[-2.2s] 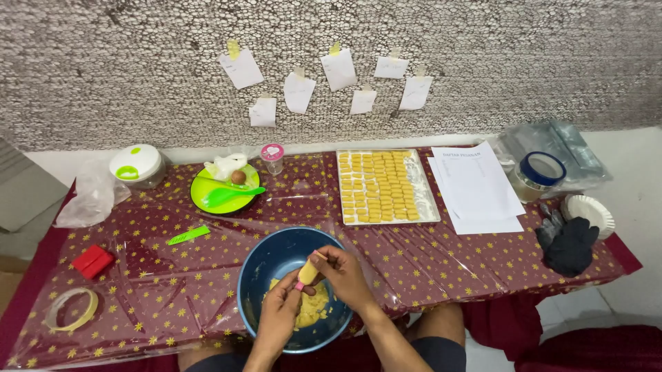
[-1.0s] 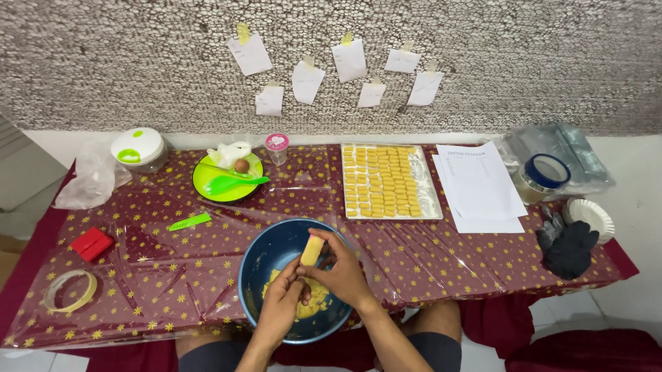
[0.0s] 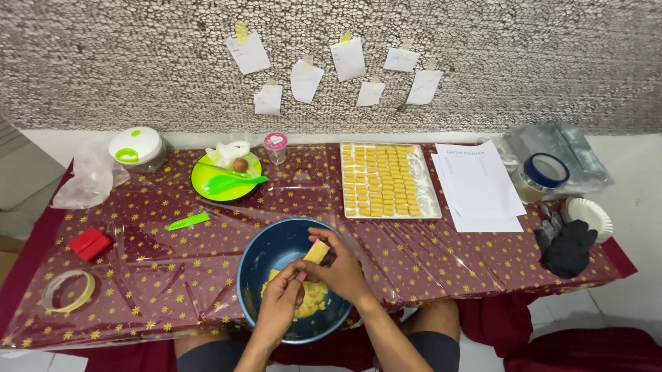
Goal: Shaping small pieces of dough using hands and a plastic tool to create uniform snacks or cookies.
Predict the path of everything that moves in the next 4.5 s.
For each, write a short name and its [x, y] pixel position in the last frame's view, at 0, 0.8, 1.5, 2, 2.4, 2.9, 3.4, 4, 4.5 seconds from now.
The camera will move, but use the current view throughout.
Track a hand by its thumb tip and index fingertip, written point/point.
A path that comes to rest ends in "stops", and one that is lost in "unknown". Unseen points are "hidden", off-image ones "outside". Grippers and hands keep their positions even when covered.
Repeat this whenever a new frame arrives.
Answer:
pink plastic ridged paddle: [309, 263] [309, 266] [309, 268] [310, 269] [311, 269] [311, 271] [307, 265] [313, 271] [287, 266]
small yellow dough piece: [317, 253] [321, 249] [318, 257] [320, 261] [322, 260] [324, 259] [320, 251] [328, 255] [358, 250]
left hand: [301, 275]/[312, 259] [297, 279]/[309, 256] [297, 280]/[314, 264] [296, 278]/[315, 275] [297, 280]/[316, 273] [298, 281]/[316, 273] [294, 277]/[309, 262] [293, 286]/[311, 268] [270, 287]/[282, 266]
right hand: [299, 262]/[307, 231] [307, 250]/[312, 230] [311, 246]/[314, 230] [313, 245]/[314, 230] [316, 244]/[314, 230] [319, 240]/[313, 232] [313, 257]/[316, 245] [330, 258]/[321, 253] [364, 248]/[352, 247]

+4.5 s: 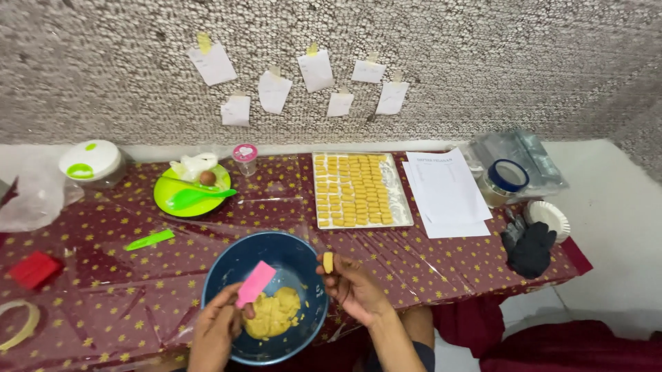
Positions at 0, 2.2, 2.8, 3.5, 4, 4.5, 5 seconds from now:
pink plastic ridged paddle: [255, 283] [251, 278] [255, 249] [249, 245] [276, 262] [270, 267] [271, 267]
left hand: [237, 306]/[250, 283] [234, 298]/[244, 282] [244, 269]/[250, 254] [241, 271]/[246, 240] [281, 304]/[274, 292] [277, 295]/[270, 293] [268, 295]/[268, 292]
right hand: [334, 260]/[322, 260] [349, 172]/[346, 163] [291, 293]/[283, 289] [293, 299]/[283, 291] [277, 295]/[273, 288] [274, 290]/[274, 282] [269, 305]/[267, 298]

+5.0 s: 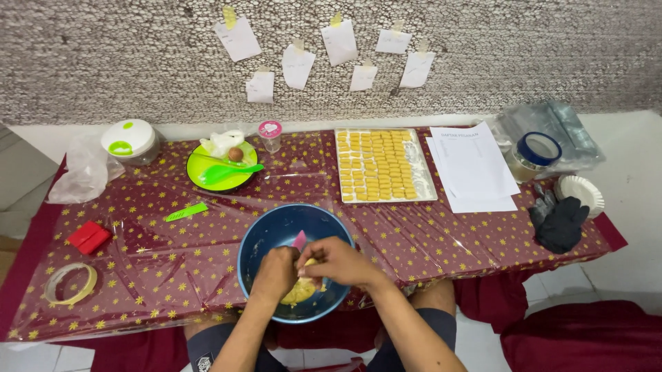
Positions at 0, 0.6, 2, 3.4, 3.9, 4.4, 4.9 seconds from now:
pink plastic ridged paddle: [300, 241] [282, 218] hidden [323, 263] [291, 246] [256, 228] [259, 238]
left hand: [298, 267]/[298, 264] [286, 237]/[293, 227] [278, 285]/[319, 249] [278, 231]/[301, 235] [280, 250]/[301, 233] [249, 237]/[293, 216] [295, 250]/[315, 230]
right hand: [302, 273]/[300, 267] [303, 259]/[299, 252] [265, 291]/[247, 221] [269, 309]/[247, 225] [252, 306]/[225, 237] [250, 341]/[213, 280] [266, 299]/[251, 217]

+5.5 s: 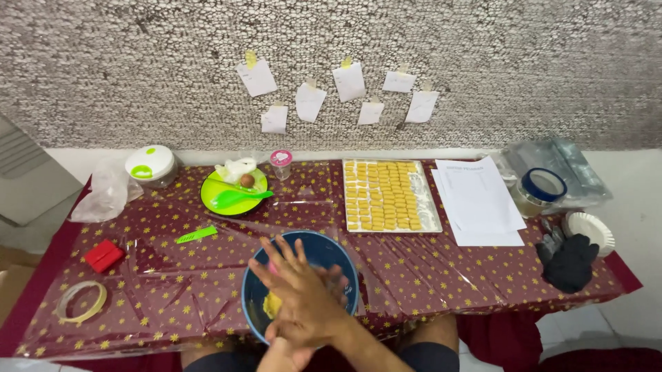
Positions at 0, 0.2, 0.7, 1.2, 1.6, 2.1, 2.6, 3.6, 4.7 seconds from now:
pink plastic ridged paddle: [273, 268] [264, 266] [281, 282] [262, 270] [272, 265] [283, 265] [304, 268] [314, 270] [315, 271]
small yellow dough piece: hidden hidden hidden [294, 292] [313, 267] [308, 273] [310, 268] [306, 276] [307, 276]
left hand: [257, 327]/[253, 257] [273, 264]/[298, 252] [298, 294]/[318, 271] [279, 270]/[299, 262] [285, 278]/[294, 273] [303, 278]/[306, 275] [293, 276]/[300, 279] [303, 278]/[312, 281] [306, 282]/[310, 273]
right hand: [259, 357]/[235, 299] [266, 346]/[242, 302] [300, 314]/[267, 265] [291, 299]/[288, 282] [310, 273]/[309, 262] [307, 280]/[306, 271] [309, 279]/[309, 262] stops

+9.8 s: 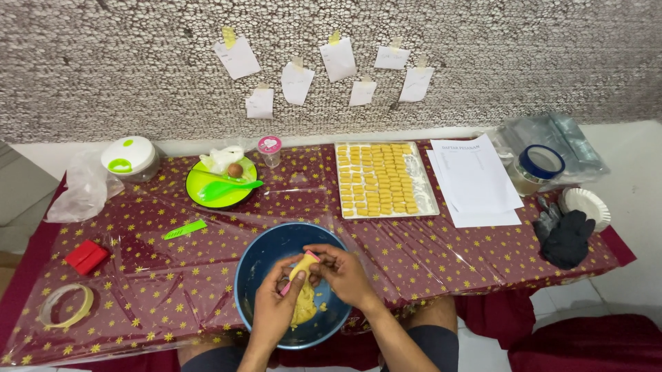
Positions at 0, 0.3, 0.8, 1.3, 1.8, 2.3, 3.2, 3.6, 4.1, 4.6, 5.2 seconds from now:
left hand: [303, 273]/[304, 259] [307, 276]/[307, 254] [307, 272]/[314, 274] [303, 271]/[307, 271] [304, 272]/[309, 272] [304, 272]/[310, 273] [305, 271]/[308, 275] [307, 273]/[310, 274] [300, 266]/[303, 256] [302, 271]/[305, 262] [308, 274]/[310, 267]
right hand: [309, 268]/[303, 250] [308, 265]/[302, 255] [308, 263]/[302, 260] [308, 262]/[302, 262] [311, 259]/[305, 262] [308, 258]/[305, 261] [320, 249]/[313, 268] [309, 256]/[309, 265] [308, 267]/[303, 247] [310, 266]/[305, 249] [309, 256]/[309, 264]

